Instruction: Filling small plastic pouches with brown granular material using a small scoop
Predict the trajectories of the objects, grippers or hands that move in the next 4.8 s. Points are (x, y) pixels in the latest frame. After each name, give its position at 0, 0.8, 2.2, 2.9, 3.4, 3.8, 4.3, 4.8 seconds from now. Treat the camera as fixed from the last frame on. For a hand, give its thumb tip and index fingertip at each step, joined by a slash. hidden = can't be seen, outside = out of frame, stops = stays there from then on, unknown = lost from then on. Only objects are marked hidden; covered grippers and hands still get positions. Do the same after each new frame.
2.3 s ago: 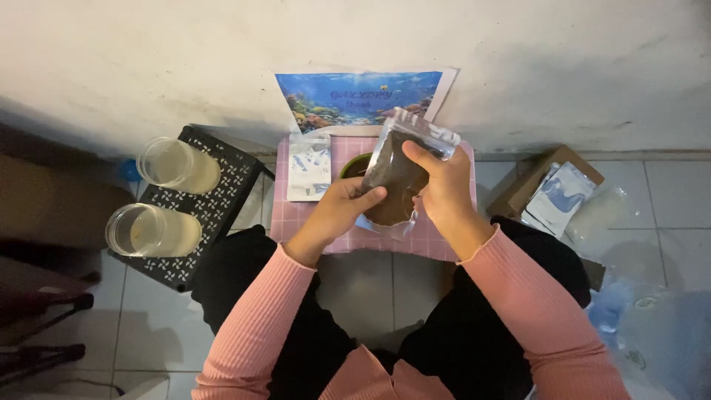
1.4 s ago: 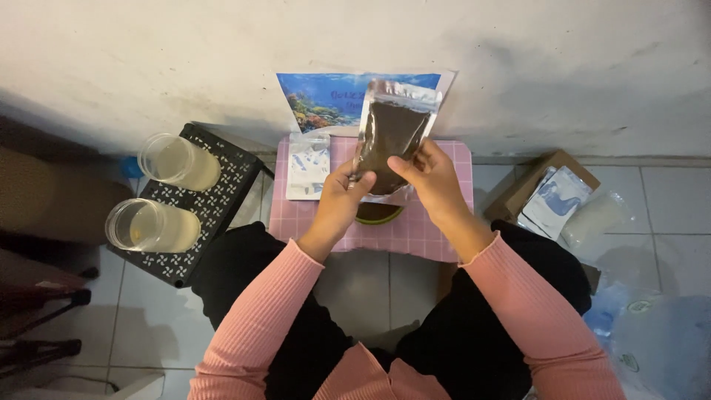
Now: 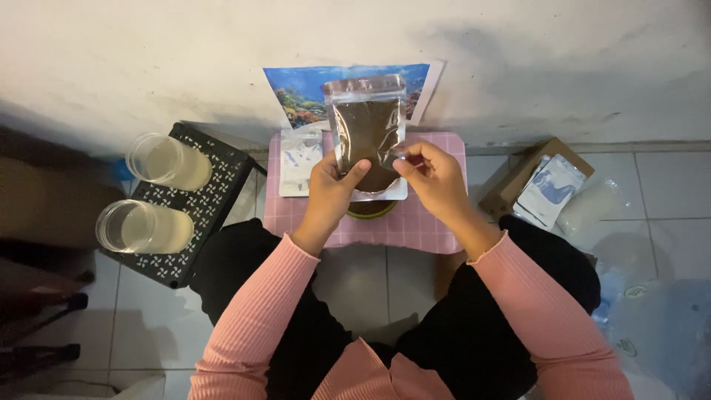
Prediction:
filled clear-front foil pouch: (368, 138) (380, 148) (372, 154) (384, 149) (392, 138) (394, 136) (397, 134) (398, 131)
left hand: (371, 162)/(365, 155) (378, 168)/(372, 160) (369, 163)/(364, 151) (377, 173)/(374, 147) (370, 172)/(374, 163) (367, 166)/(370, 164) (360, 153)/(373, 171) (368, 160)/(373, 177)
right hand: (394, 159)/(399, 159) (405, 150)/(408, 156) (398, 150)/(397, 160) (404, 150)/(415, 153) (419, 138)/(416, 146) (421, 135)/(418, 143) (430, 134)/(425, 145) (429, 132)/(425, 143)

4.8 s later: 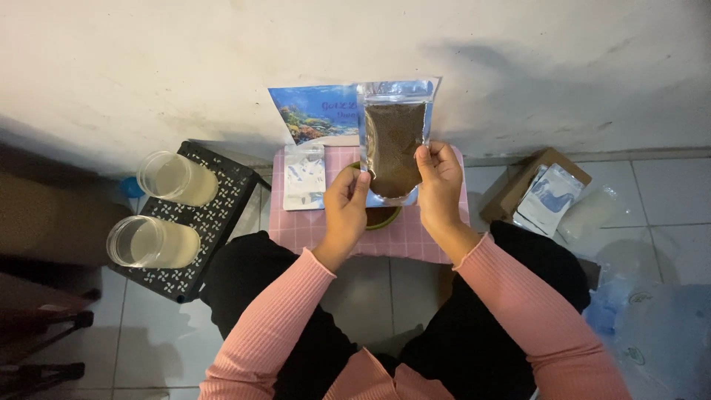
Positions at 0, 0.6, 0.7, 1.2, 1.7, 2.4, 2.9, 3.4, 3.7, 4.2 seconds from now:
filled clear-front foil pouch: (394, 143) (393, 142) (387, 144) (372, 141) (365, 137) (379, 143) (378, 143) (381, 142) (382, 143) (411, 158)
left hand: (366, 171)/(371, 187) (364, 173)/(370, 181) (378, 176)/(378, 175) (377, 178)/(370, 163) (367, 174)/(360, 159) (376, 177)/(371, 164) (373, 176)/(366, 159) (373, 173)/(367, 155) (376, 178)/(372, 164) (390, 183)/(398, 191)
right hand: (424, 143)/(421, 154) (420, 141)/(417, 152) (414, 146)/(412, 155) (391, 163)/(403, 147) (402, 160)/(410, 152) (408, 151)/(407, 155) (369, 173)/(384, 164) (396, 164)/(397, 164) (405, 157)/(405, 166) (441, 161)/(442, 169)

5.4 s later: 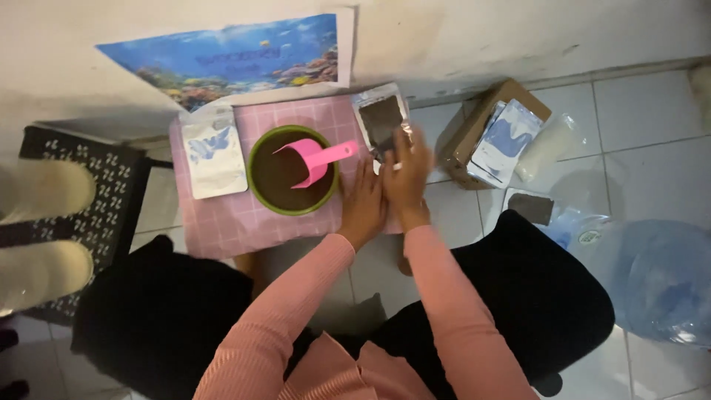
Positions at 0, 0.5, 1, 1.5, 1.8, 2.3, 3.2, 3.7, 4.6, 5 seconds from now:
silver foil zip pouch: (213, 151) (213, 151) (213, 151) (195, 136) (221, 143) (215, 146) (229, 163) (225, 146) (274, 114) (270, 109)
left hand: (383, 195)/(384, 165) (381, 195)/(381, 164) (242, 211)/(244, 189) (183, 174)/(170, 165) (190, 172)/(162, 152) (196, 167)/(182, 163) (168, 178)/(179, 151) (195, 170)/(171, 152) (215, 145)/(216, 140) (216, 154)/(223, 141)
right hand: (387, 152)/(396, 127) (388, 150)/(395, 126) (232, 175)/(234, 149) (192, 169)/(191, 138) (220, 144)/(240, 136) (202, 148)/(221, 147) (235, 137)/(241, 132) (255, 142)/(261, 144) (220, 162)/(240, 154) (229, 168)/(246, 161)

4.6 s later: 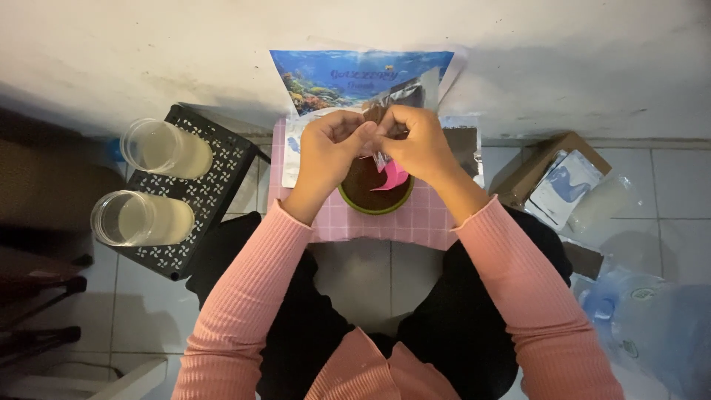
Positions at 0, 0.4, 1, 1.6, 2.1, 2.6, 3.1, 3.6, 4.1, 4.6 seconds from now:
silver foil zip pouch: (400, 114) (402, 110) (370, 133) (359, 139) (334, 127) (359, 122) (344, 132) (352, 149) (356, 163) (319, 154)
left hand: (370, 124)/(368, 122) (372, 131)/(374, 123) (362, 134)/(362, 141) (355, 136)/(344, 151) (355, 141)/(351, 156) (311, 125)/(304, 114) (286, 139)/(293, 130) (373, 207)/(352, 117) (375, 182)/(358, 138) (333, 173)/(309, 126)
right hand: (364, 139)/(378, 137) (375, 143)/(387, 141) (379, 138)/(384, 137) (369, 135)/(371, 146) (368, 144)/(366, 152) (407, 127)/(395, 132) (404, 136)/(380, 126) (384, 154)/(368, 157) (379, 159)/(363, 160) (414, 177)/(407, 161)

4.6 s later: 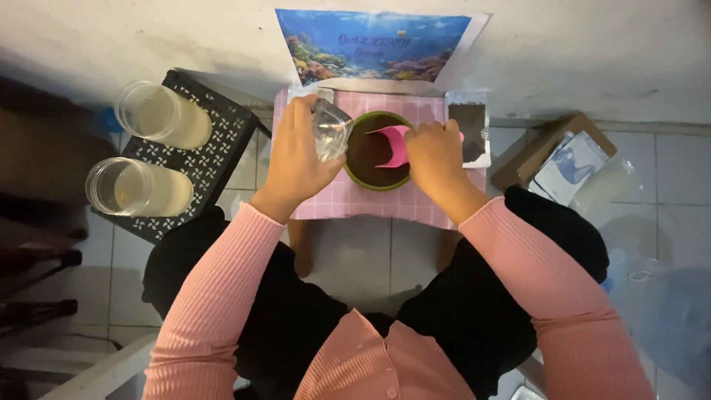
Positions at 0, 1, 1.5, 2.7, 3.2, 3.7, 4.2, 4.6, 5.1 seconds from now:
silver foil zip pouch: (329, 129) (341, 123) (343, 121) (347, 129) (353, 125) (355, 127) stops
pink plastic scoop: (401, 146) (425, 153) (424, 154) (425, 105) (428, 104) stops
left hand: (342, 151)/(318, 98) (352, 142)/(333, 93) (354, 141)/(334, 90) (360, 152)/(344, 99) (365, 148)/(349, 98) (364, 149)/(352, 97) stops
right hand: (421, 159)/(415, 141) (456, 177)/(461, 168) (452, 173)/(456, 165) (477, 113)/(478, 106) (482, 108)/(483, 100) (482, 110)/(483, 103) (486, 110)/(483, 103) (489, 110)/(483, 105) (497, 110)/(483, 103)

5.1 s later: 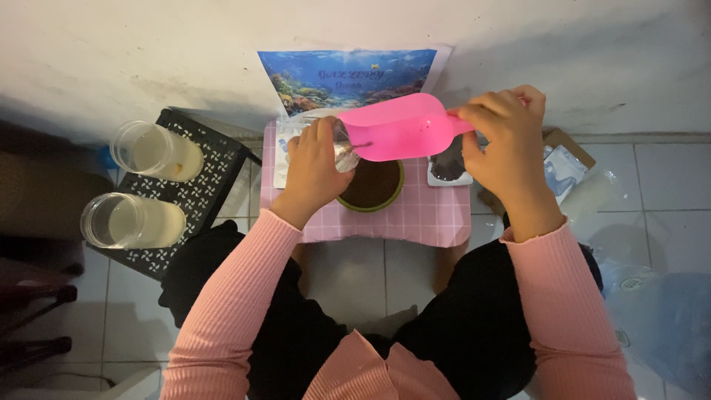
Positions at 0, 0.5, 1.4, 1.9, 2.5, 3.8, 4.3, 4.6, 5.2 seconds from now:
silver foil zip pouch: (341, 146) (336, 144) (306, 153) (311, 156) (313, 155) (316, 157) (328, 150) (330, 145) (335, 145)
pink plastic scoop: (401, 127) (413, 120) (403, 148) (397, 161) (416, 164) (414, 159) (417, 114) (401, 112) (391, 116)
left hand: (350, 170)/(334, 122) (350, 167)/(328, 121) (324, 171)/(294, 129) (327, 175)/(300, 131) (329, 174)/(303, 130) (327, 179)/(305, 135) (338, 173)/(316, 129) (347, 166)/(318, 122) (352, 161)/(323, 117)
right hand: (467, 124)/(451, 119) (473, 121)/(467, 112) (446, 148)/(432, 138) (434, 166)/(426, 154) (455, 181)/(450, 169) (450, 172)/(449, 161) (468, 121)/(468, 112) (457, 111)/(454, 107) (453, 110)/(441, 104)

